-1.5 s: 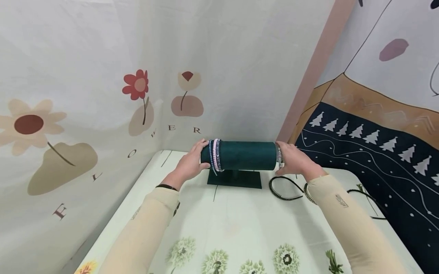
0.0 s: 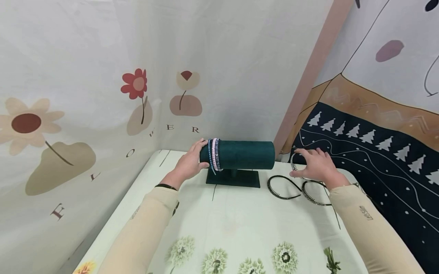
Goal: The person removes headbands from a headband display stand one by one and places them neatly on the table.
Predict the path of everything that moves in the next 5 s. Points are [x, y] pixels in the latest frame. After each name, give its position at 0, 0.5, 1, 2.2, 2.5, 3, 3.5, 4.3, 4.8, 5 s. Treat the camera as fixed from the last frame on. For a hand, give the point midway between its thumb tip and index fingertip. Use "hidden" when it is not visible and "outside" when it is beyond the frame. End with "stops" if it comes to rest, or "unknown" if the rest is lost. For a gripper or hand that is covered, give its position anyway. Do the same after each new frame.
black toothed headband with silver rhinestones: [293, 162] [295, 176] [328, 182] [277, 213] stops
right hand: [288, 163] [290, 175] [322, 181] [272, 212] [273, 214] [274, 214] [273, 214] [273, 214] [269, 206] [269, 201]

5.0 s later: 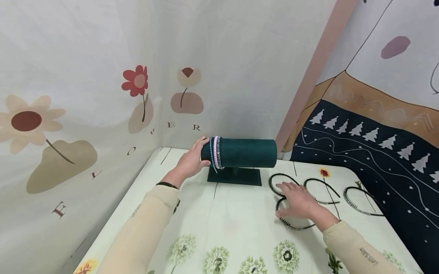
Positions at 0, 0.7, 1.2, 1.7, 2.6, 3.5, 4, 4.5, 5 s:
black toothed headband with blue-purple rhinestones: [219, 152] [219, 152] [219, 152] [219, 152] [226, 152] [258, 151] [261, 149] [256, 152] [258, 153]
right hand: [270, 200] [268, 160] [247, 146] [218, 149] [218, 150] [246, 150] [249, 149] [246, 152] [249, 153]

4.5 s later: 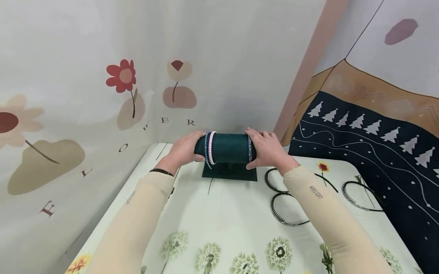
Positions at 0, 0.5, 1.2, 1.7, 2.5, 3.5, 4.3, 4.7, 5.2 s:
black toothed headband with blue-purple rhinestones: [250, 148] [252, 149] [270, 148] [285, 150] [295, 157] [316, 185] [319, 205] [318, 210] [318, 212]
right hand: [240, 148] [243, 149] [261, 147] [277, 150] [291, 157] [313, 187] [316, 207] [315, 211] [316, 214]

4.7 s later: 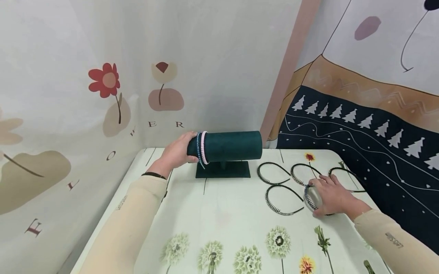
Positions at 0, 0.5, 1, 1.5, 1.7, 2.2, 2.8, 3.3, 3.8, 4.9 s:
black toothed headband with blue-purple rhinestones: [309, 199] [308, 200] [309, 201] [308, 202] [308, 203] [307, 203] [308, 204] [308, 204] [307, 204] [308, 209]

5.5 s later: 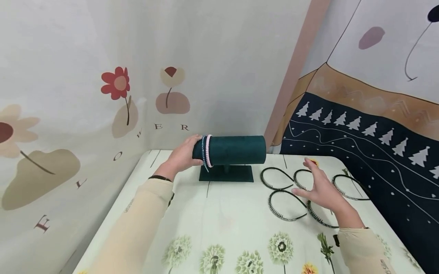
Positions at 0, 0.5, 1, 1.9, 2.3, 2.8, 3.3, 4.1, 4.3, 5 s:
pink headband: [207, 151] [207, 151] [207, 151] [207, 151] [207, 151] [207, 150] [207, 149] [208, 148] [210, 149] [217, 150]
right hand: [294, 174] [280, 163] [255, 156] [211, 141] [206, 145] [204, 148] [200, 147] [202, 148] [202, 148] [210, 148]

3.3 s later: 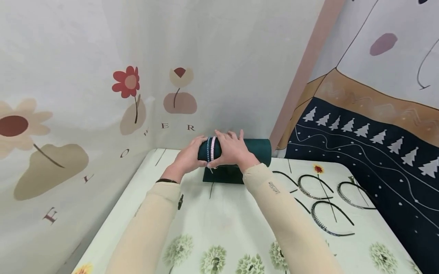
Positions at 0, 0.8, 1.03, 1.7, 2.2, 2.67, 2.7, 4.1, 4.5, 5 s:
pink headband: [213, 150] [213, 149] [215, 150] [222, 151] [228, 151] [231, 151] [232, 151] [244, 151] [245, 150] [233, 152]
right hand: [205, 147] [207, 148] [208, 148] [215, 149] [221, 150] [223, 150] [224, 150] [233, 149] [233, 149] [223, 150]

